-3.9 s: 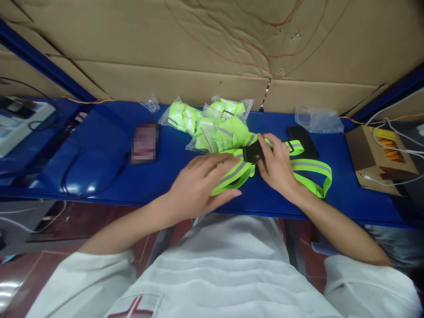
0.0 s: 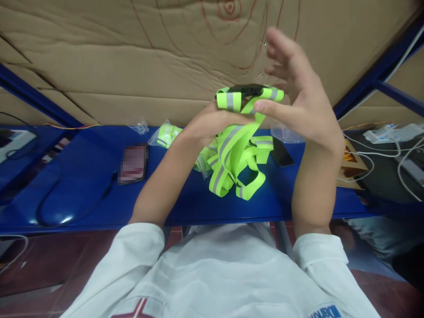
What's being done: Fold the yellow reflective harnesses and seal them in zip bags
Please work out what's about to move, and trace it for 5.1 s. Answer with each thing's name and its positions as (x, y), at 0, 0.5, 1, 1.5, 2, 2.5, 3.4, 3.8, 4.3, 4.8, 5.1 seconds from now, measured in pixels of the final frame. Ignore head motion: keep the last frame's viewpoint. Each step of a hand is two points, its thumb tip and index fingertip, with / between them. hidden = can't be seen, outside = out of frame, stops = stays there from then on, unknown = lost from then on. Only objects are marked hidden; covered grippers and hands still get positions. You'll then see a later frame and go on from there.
yellow reflective harness: (241, 140) (259, 130) (247, 134) (259, 116) (248, 135) (240, 123) (249, 106) (255, 108) (257, 124) (241, 124) (241, 134)
left hand: (258, 121)/(259, 104) (278, 150)/(272, 136) (261, 142)/(261, 122) (268, 147)/(264, 134) (272, 140)/(266, 120) (258, 128)/(255, 118) (258, 135)/(256, 123) (261, 138)/(254, 129) (257, 155)/(255, 150) (252, 143)/(261, 128) (247, 153)/(253, 143)
right hand: (251, 111)/(251, 53) (270, 71)/(268, 94) (237, 127)/(233, 99) (265, 72)/(278, 103) (246, 93)/(244, 106) (260, 139)/(250, 101) (257, 90)/(248, 96) (279, 105)/(257, 85) (255, 128)/(248, 94) (247, 103)/(234, 93) (236, 133)/(232, 121)

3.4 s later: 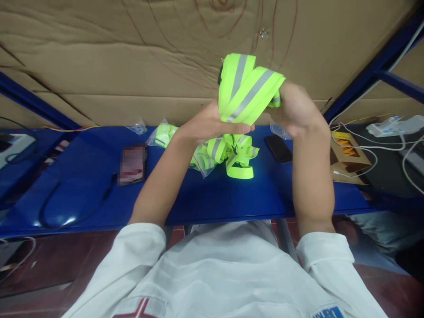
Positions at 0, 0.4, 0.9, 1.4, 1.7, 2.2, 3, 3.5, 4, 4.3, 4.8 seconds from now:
yellow reflective harness: (245, 102) (251, 103) (254, 119) (238, 121) (238, 130) (252, 106) (240, 113) (251, 115) (248, 115) (257, 108) (240, 106)
left hand: (255, 131)/(254, 119) (258, 135)/(252, 126) (255, 152)/(254, 147) (249, 140)/(259, 124) (244, 151)/(252, 140) (257, 147)/(263, 139) (256, 139)/(253, 124) (260, 141)/(264, 131) (259, 143)/(261, 131) (257, 149)/(260, 138) (252, 138)/(254, 128)
right hand: (253, 83)/(245, 91) (276, 99)/(253, 78) (252, 125)/(243, 89) (241, 98)/(229, 87) (232, 130)/(228, 117) (246, 97)/(261, 105) (239, 102)/(231, 92) (246, 100)/(246, 89) (240, 112)/(248, 117) (251, 99)/(258, 98) (250, 74)/(248, 107)

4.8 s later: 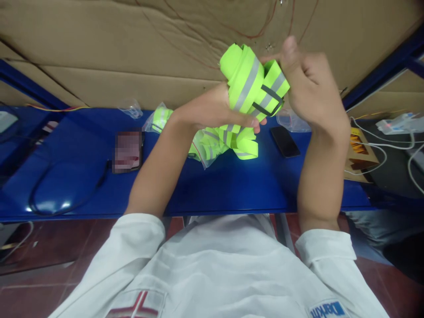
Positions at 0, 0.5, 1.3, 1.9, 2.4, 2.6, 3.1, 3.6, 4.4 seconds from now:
yellow reflective harness: (253, 88) (256, 105) (280, 79) (289, 68) (296, 56) (306, 42) (302, 66) (307, 47) (322, 57)
left hand: (263, 128)/(266, 116) (262, 148)/(269, 136) (273, 137)/(274, 115) (264, 114)/(265, 114) (270, 122)/(269, 110) (285, 88)/(266, 100) (289, 114)/(257, 129) (276, 89)/(273, 68) unknown
right hand: (273, 44)/(263, 91) (248, 128)/(240, 75) (284, 57)/(290, 66) (294, 40)/(303, 32) (315, 20)/outside (336, 0)/outside (317, 13)/outside (320, 22)/outside outside

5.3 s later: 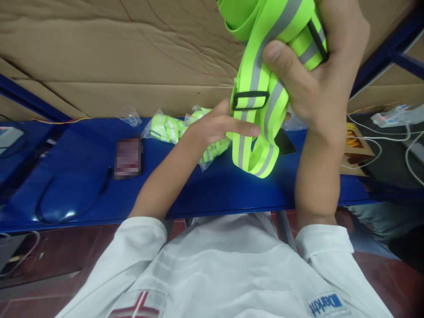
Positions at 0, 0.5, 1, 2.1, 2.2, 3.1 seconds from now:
yellow reflective harness: (268, 71) (257, 76) (248, 100) (243, 102) (241, 106) (274, 73)
left hand: (260, 130)/(260, 120) (256, 120)/(254, 105) (259, 116)/(261, 107) (255, 116)/(254, 113) (257, 120)/(253, 117) (265, 127)/(268, 121)
right hand: (269, 40)/(264, 3) (264, 48)/(265, 64) (252, 59)/(253, 75) (247, 73)/(249, 85) (249, 65)/(256, 102) (269, 46)/(295, 61)

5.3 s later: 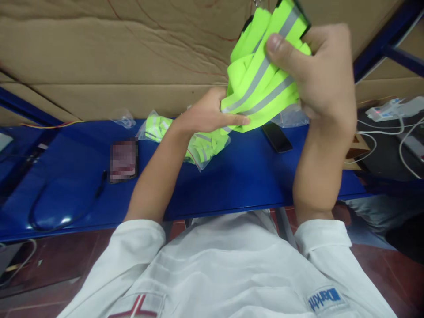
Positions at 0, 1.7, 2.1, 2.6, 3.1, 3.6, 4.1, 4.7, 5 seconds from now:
yellow reflective harness: (265, 72) (204, 50) (263, 100) (274, 117) (253, 139) (243, 161) (241, 150) (232, 144) (231, 146)
clear plastic zip bag: (290, 117) hidden hidden hidden (251, 92) (210, 115) (192, 100) (186, 114) (182, 114)
left hand: (252, 122)/(251, 102) (214, 57)/(189, 16) (246, 80)/(249, 73) (251, 114)/(253, 114) (228, 135)/(218, 116) (213, 150)/(210, 146) (216, 158)/(210, 144) (214, 141)/(216, 128) (218, 149)/(219, 131)

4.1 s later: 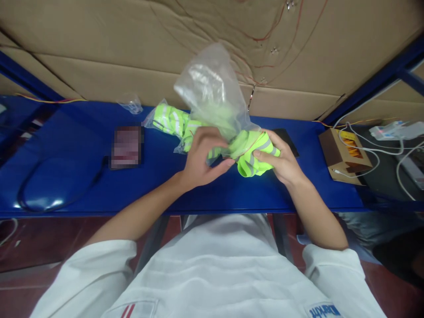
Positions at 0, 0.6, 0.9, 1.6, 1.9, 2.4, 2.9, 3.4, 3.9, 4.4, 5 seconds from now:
yellow reflective harness: (254, 153) (246, 145) (245, 147) (237, 153) (238, 151) (237, 147) (228, 146) (230, 146) (226, 144) (223, 143) (217, 138)
clear plastic zip bag: (213, 95) (203, 109) (199, 109) (205, 119) (206, 129) (203, 128) (202, 133) (205, 132) (207, 132) (205, 125) (207, 128)
left hand: (230, 158)/(227, 143) (230, 140)/(231, 127) (234, 149)/(233, 130) (234, 146)/(234, 138) (236, 148)/(237, 144) (236, 149)/(235, 141) (231, 144)/(238, 144) (226, 139)/(235, 138) (225, 138)/(234, 144) (220, 135)/(229, 139) (227, 140)/(235, 144)
right hand: (252, 155)/(254, 133) (245, 143)/(251, 136) (242, 148)/(250, 140) (240, 146)/(247, 140) (246, 145)/(250, 136) (244, 147)/(253, 137) (229, 161)/(236, 145) (233, 159)/(233, 150) (229, 163)/(222, 148) (226, 172)/(216, 153) (220, 164)/(218, 148)

